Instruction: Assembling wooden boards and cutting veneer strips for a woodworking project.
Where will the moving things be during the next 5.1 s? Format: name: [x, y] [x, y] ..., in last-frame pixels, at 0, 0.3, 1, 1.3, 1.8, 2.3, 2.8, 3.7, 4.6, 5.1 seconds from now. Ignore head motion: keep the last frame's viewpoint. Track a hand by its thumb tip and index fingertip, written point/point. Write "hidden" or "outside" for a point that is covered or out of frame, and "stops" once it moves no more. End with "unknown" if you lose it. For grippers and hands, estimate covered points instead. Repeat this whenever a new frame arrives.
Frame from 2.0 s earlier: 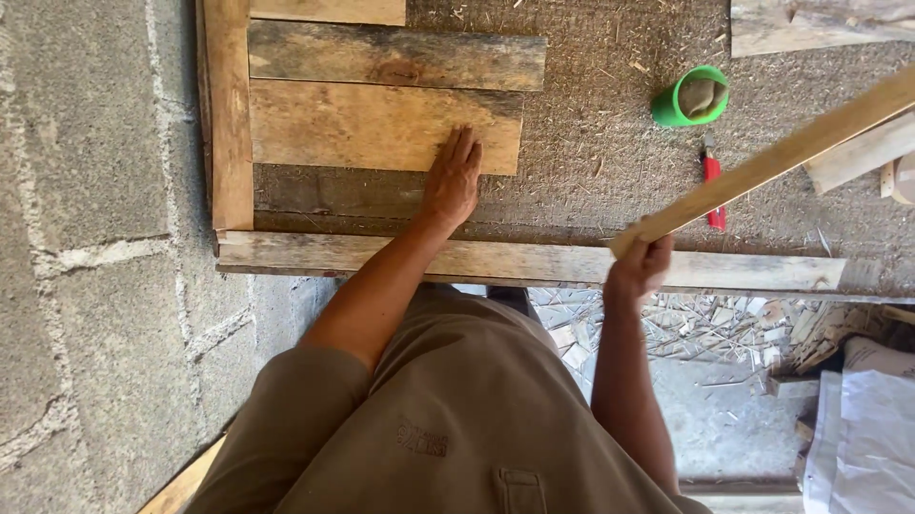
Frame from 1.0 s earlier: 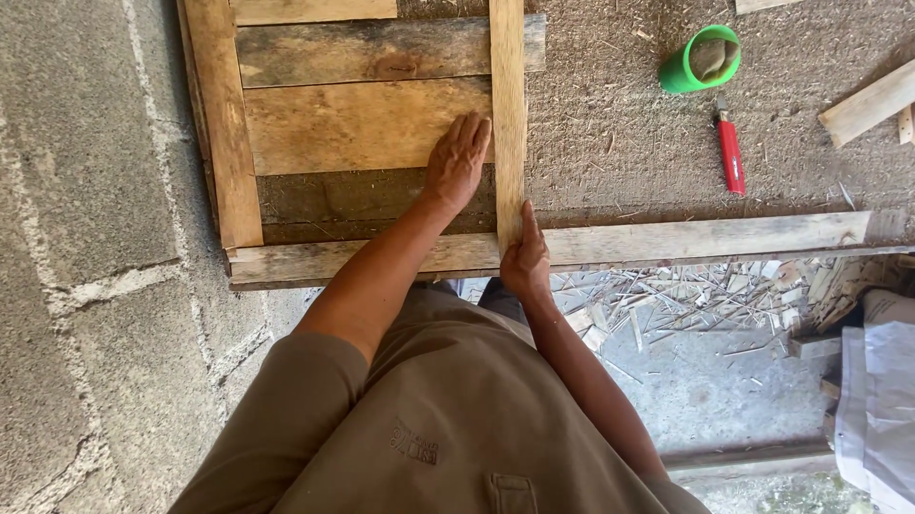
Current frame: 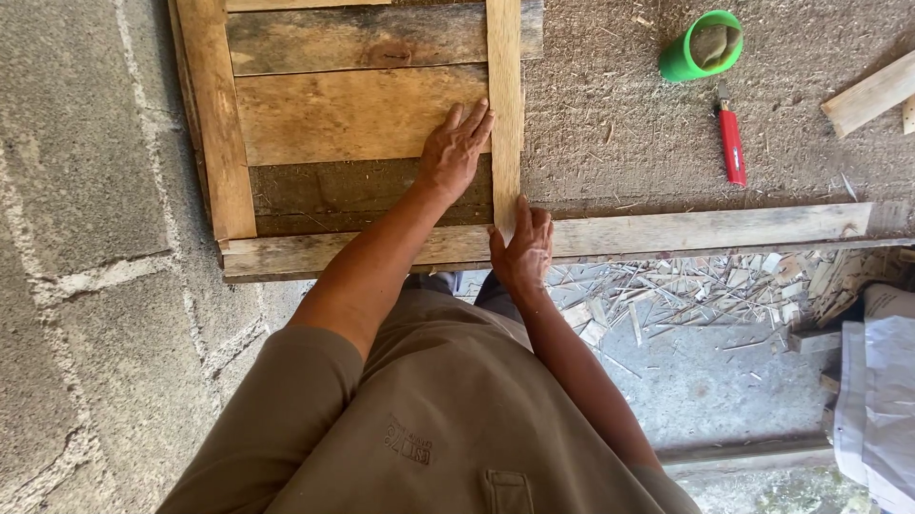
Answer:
narrow light wooden strip: [505, 94] [508, 94] [508, 94] [508, 95] [507, 96] [513, 92] [520, 107] [527, 144] [527, 144] [509, 134]
red utility knife: [731, 141] [731, 141] [731, 141] [731, 141] [731, 141] [731, 141] [731, 141] [731, 141] [715, 189] [578, 212]
left hand: [461, 140]/[494, 109] [458, 138]/[496, 109] [459, 140]/[494, 110] [454, 137]/[494, 110] [452, 134]/[490, 106] [430, 142]/[443, 145] [356, 301]/[380, 279] [325, 481]/[382, 377] [500, 179]/[510, 152] [500, 162]/[507, 109]
right hand: [492, 232]/[525, 195] [495, 232]/[526, 195] [494, 231]/[524, 195] [494, 231]/[524, 194] [494, 232]/[525, 193] [499, 229]/[541, 194] [520, 224]/[555, 198] [712, 168]/[762, 141] [700, 195]/[712, 195] [570, 215]/[578, 208]

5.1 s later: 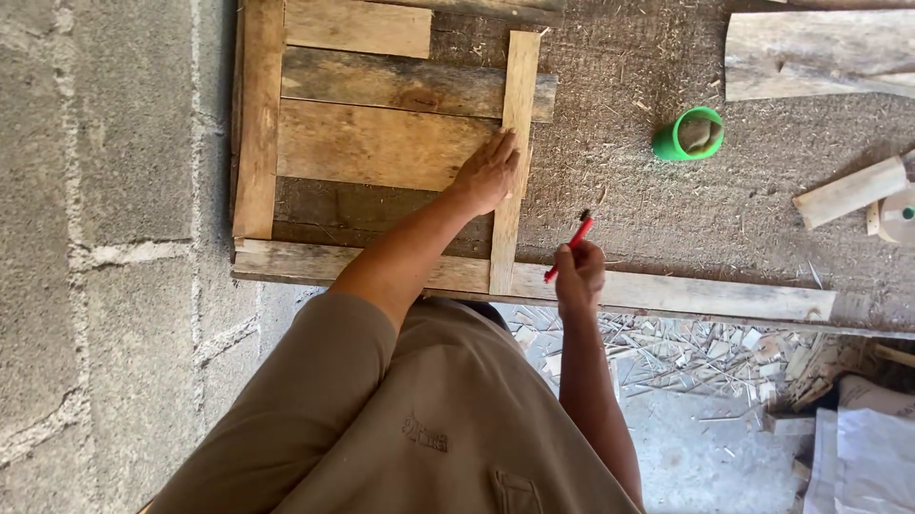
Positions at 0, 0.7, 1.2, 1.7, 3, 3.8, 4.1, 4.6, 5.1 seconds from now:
narrow light wooden strip: [513, 157] [504, 144] [501, 131] [501, 121] [503, 123] stops
red utility knife: [570, 246] [531, 186] [525, 163] [523, 160] [516, 208] [523, 209] [525, 162] [524, 155] [522, 180]
left hand: [504, 192]/[516, 146] [495, 175]/[508, 143] [496, 166]/[511, 139] [498, 182]/[517, 133] [484, 181]/[504, 136] [495, 164]/[510, 132] [499, 197]/[509, 137] [497, 195]/[516, 134] [494, 184]/[508, 139]
right hand: [563, 247]/[571, 243] [536, 202]/[539, 164] [538, 191]/[535, 141] [536, 178]/[531, 140] [525, 238]/[520, 195] [529, 224]/[532, 194] [534, 184]/[534, 144] [534, 176]/[530, 139] [537, 209]/[527, 171]

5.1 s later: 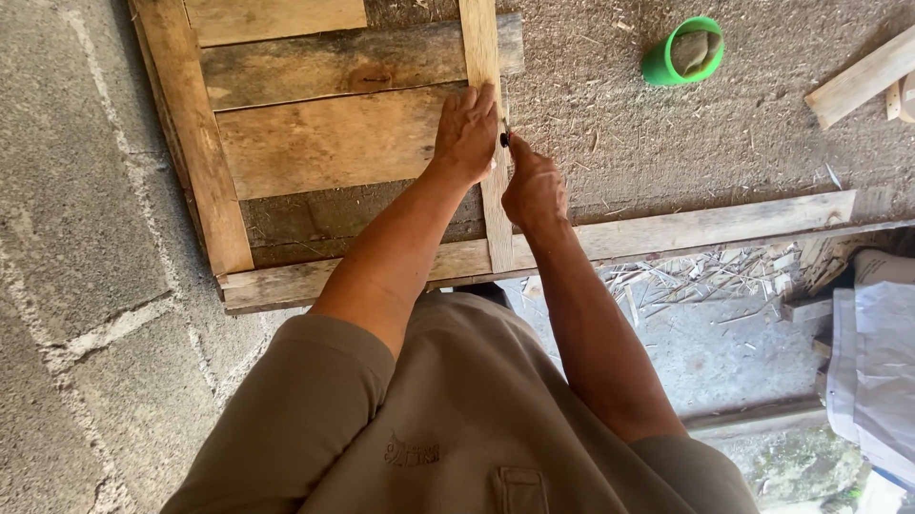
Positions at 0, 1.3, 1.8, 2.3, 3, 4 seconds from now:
red utility knife: [509, 153] [519, 140] [510, 123] [507, 127] [514, 183] [510, 128]
right hand: [531, 182]/[513, 139] [535, 166]/[524, 119] [528, 153]/[516, 102] [528, 157]/[515, 111] [532, 215]/[517, 174] [527, 144]/[514, 105]

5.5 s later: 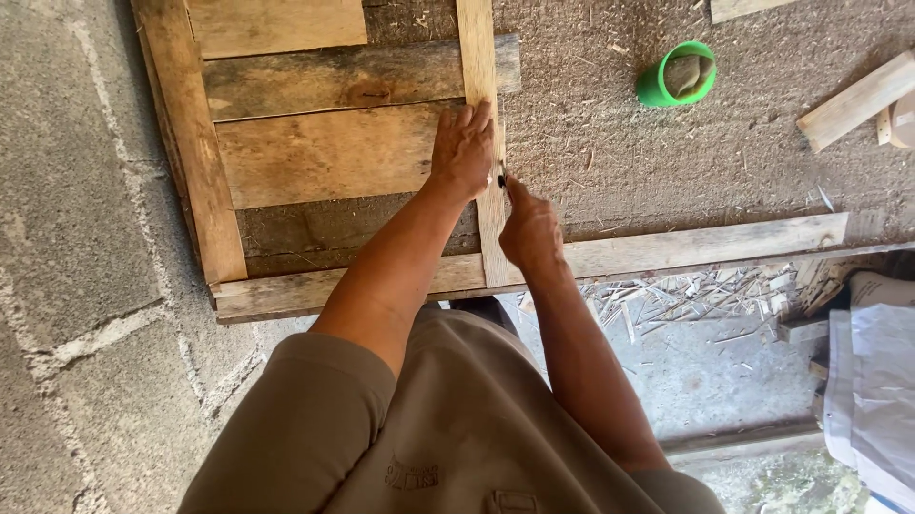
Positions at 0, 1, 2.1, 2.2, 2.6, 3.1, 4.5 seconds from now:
red utility knife: [506, 191] [509, 144] [502, 149] [503, 156] [505, 188] [509, 220] [505, 140]
right hand: [523, 211]/[509, 179] [521, 155]/[513, 123] [519, 164]/[505, 135] [518, 170]/[504, 144] [522, 209]/[508, 177] [525, 243]/[514, 209] [524, 169]/[510, 128]

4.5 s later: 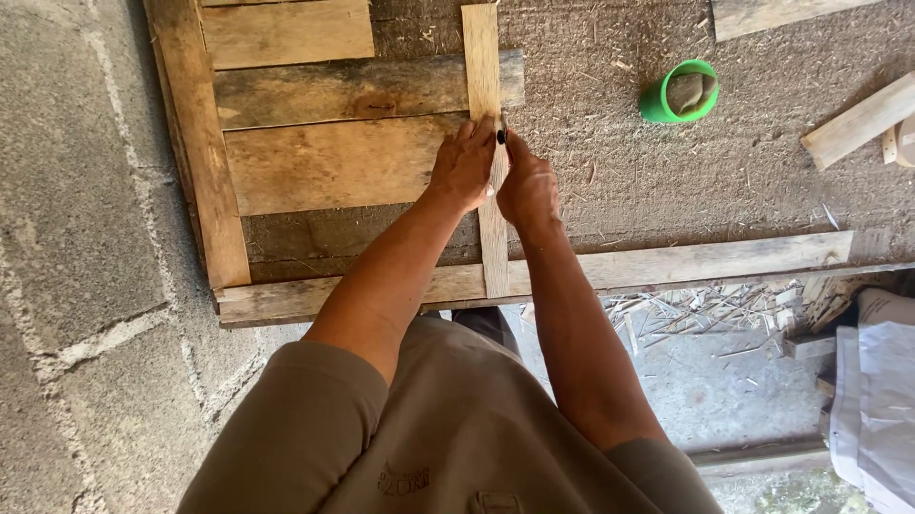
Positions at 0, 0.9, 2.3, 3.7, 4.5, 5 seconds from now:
narrow light wooden strip: [488, 147] [494, 136] [583, 106] [623, 100] stops
red utility knife: [505, 148] [514, 222] [609, 198] [648, 191] stops
wide tan veneer board: [367, 163] [367, 163] [367, 163] [374, 164] [383, 166] [408, 195]
left hand: [481, 186]/[495, 127] [482, 175]/[496, 129] [509, 173]/[471, 105] [429, 192]/[391, 151] [442, 222]/[391, 166] [378, 224]/[316, 226]
right hand: [524, 177]/[511, 137] [528, 251]/[517, 218] [561, 226]/[597, 199] [513, 155]/[515, 145] [526, 151]/[524, 155] [556, 179]/[548, 185]

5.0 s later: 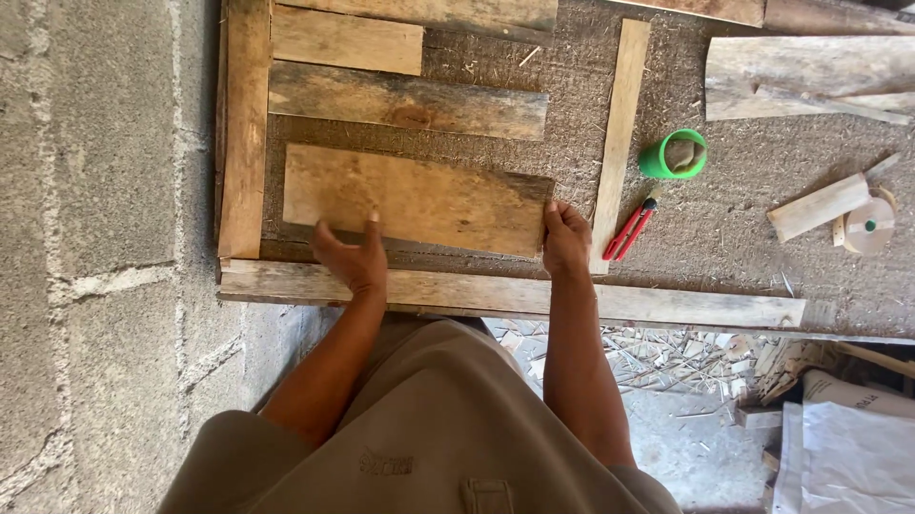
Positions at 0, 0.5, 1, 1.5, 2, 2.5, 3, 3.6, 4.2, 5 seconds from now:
wide tan veneer board: [416, 200] [431, 223] [447, 228] [462, 235] [467, 232] [482, 232] [462, 193] [480, 217] [436, 203] [447, 221]
left hand: [386, 215]/[329, 207] [348, 228]/[344, 229] [358, 224]/[355, 225] [365, 221]/[363, 223] [365, 216]/[363, 217] [381, 219]/[379, 216] [356, 202]/[354, 203] [370, 218]/[370, 218] [355, 220]/[351, 223] [368, 233]/[363, 232]
right hand: [552, 203]/[544, 207] [570, 231]/[562, 225] [619, 248]/[596, 235] [626, 246]/[619, 242] [628, 252]/[619, 229] [613, 255]/[604, 235] [653, 248]/[608, 234] [627, 249]/[605, 227] [686, 320]/[676, 316] [640, 247]/[647, 213]

